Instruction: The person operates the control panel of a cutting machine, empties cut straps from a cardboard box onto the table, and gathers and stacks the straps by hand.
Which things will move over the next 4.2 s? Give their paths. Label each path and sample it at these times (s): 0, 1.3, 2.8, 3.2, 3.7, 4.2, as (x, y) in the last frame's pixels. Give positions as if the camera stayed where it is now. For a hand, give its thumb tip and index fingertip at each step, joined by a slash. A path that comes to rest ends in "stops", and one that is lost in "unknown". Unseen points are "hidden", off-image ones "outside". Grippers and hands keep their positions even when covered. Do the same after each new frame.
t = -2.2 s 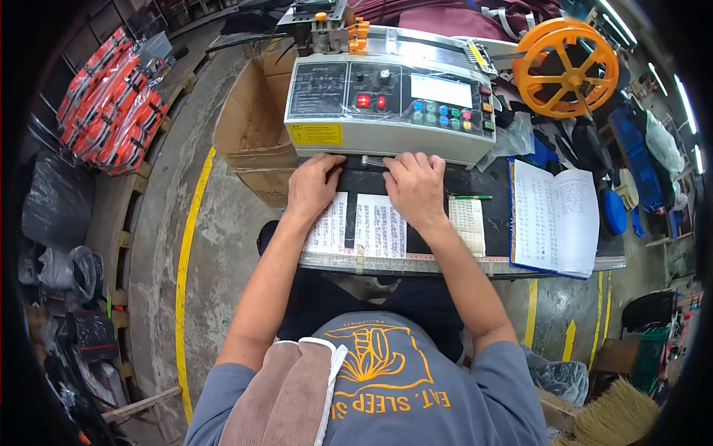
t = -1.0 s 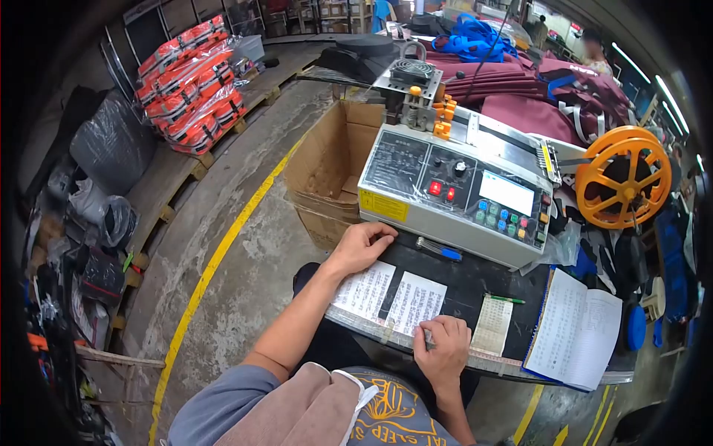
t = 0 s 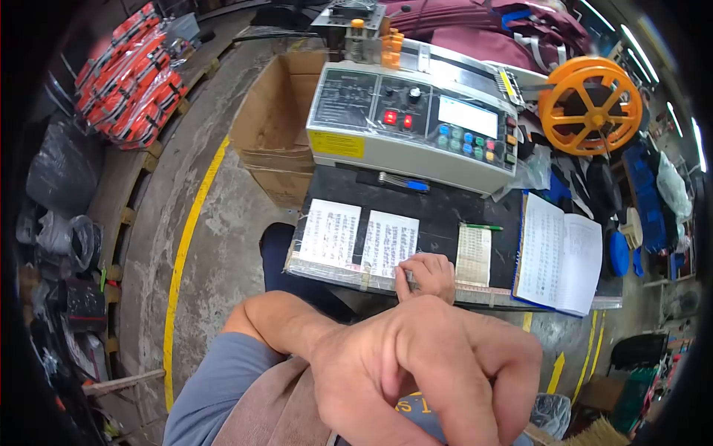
left hand: outside (349, 200)/(332, 207) (512, 296)/(525, 285) (507, 299)/(520, 286) (525, 301)/(518, 288) (485, 250)/(464, 249)
right hand: (401, 268)/(405, 267) (557, 286)/(583, 292) (568, 279)/(579, 278) (571, 278)/(577, 277) (556, 270)/(561, 271) (504, 189)/(519, 179)

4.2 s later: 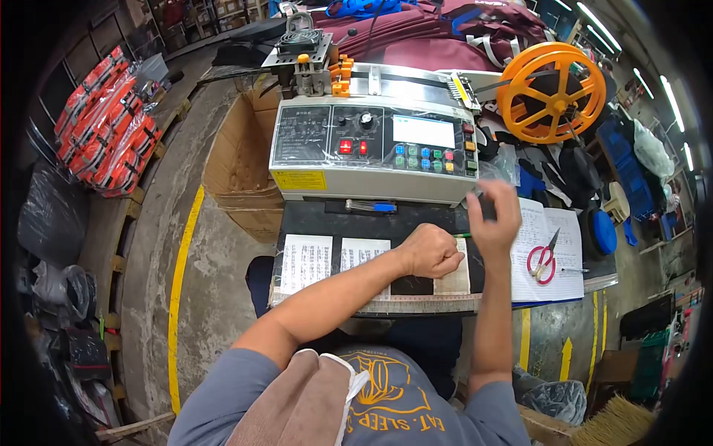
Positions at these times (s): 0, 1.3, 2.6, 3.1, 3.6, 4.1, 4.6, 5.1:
left hand: (459, 259)/(439, 261) (460, 252)/(445, 249) (452, 252)/(459, 236) stops
right hand: (466, 196)/(480, 184) (456, 160)/(476, 144) (456, 161)/(477, 144) (456, 161)/(477, 144) (457, 160)/(477, 144) (456, 160)/(475, 145) (463, 157)/(472, 145) (461, 157)/(473, 145)

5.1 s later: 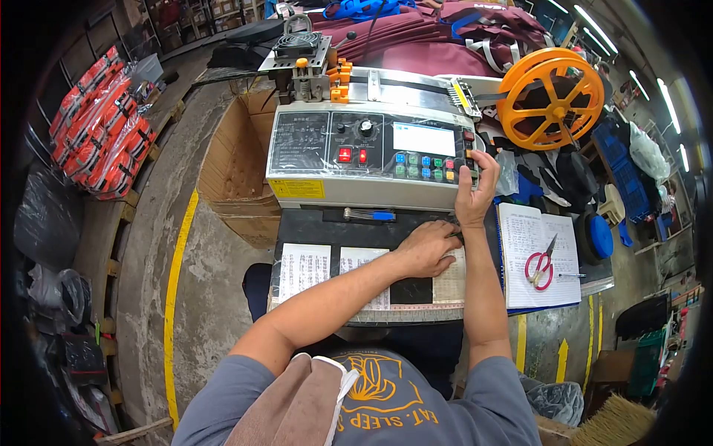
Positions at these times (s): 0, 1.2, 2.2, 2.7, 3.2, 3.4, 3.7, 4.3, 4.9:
green pen: hidden hidden hidden hidden hidden (451, 227) (451, 219) (472, 244) (557, 280)
left hand: (450, 260)/(458, 245) (450, 260)/(458, 245) (451, 258)/(464, 226) (450, 258)/(463, 228) (449, 257)/(461, 232) (444, 246)/(453, 229) (443, 238)/(449, 227) (458, 243)/(464, 226) (455, 252)/(466, 226)
right hand: (462, 166)/(473, 154) (465, 166)/(473, 153) (464, 166)/(474, 154) (464, 166)/(473, 154) (465, 166)/(472, 154) (465, 166)/(472, 154) (462, 167)/(474, 155) (481, 250)/(479, 242) (555, 284)/(561, 282)

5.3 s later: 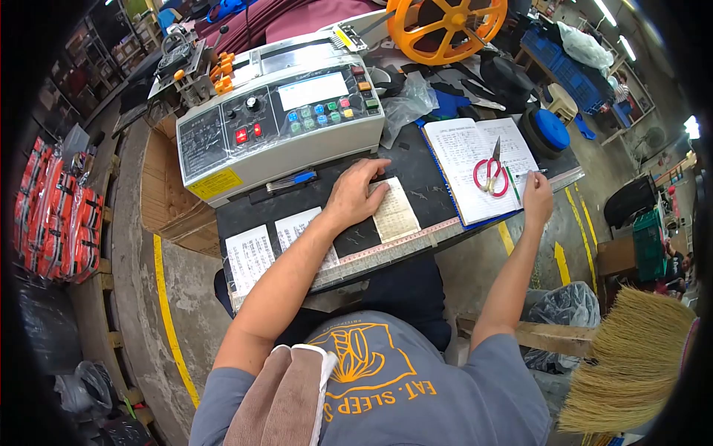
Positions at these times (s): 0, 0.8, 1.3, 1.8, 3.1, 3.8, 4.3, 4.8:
left hand: (385, 187)/(388, 162) (381, 177)/(384, 175) (382, 170)/(384, 169) (379, 177)/(384, 174) stops
right hand: (529, 173)/(534, 174) (349, 115)/(381, 82) (339, 109)/(367, 77) (345, 109)/(366, 77) stops

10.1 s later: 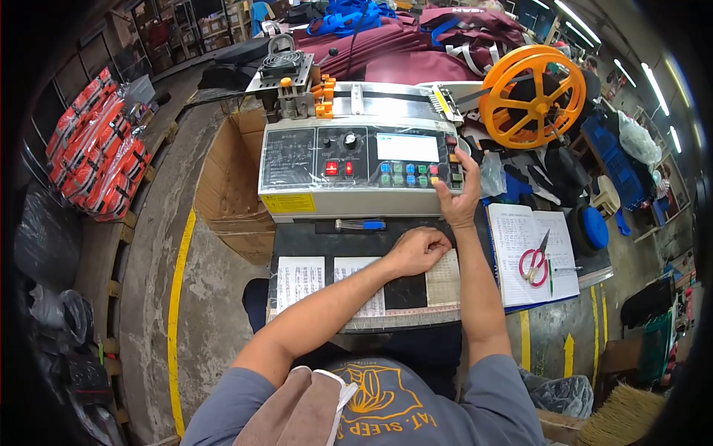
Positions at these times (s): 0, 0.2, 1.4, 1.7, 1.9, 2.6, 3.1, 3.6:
left hand: (445, 250)/(445, 248) (445, 250)/(445, 248) (441, 246)/(440, 211) stops

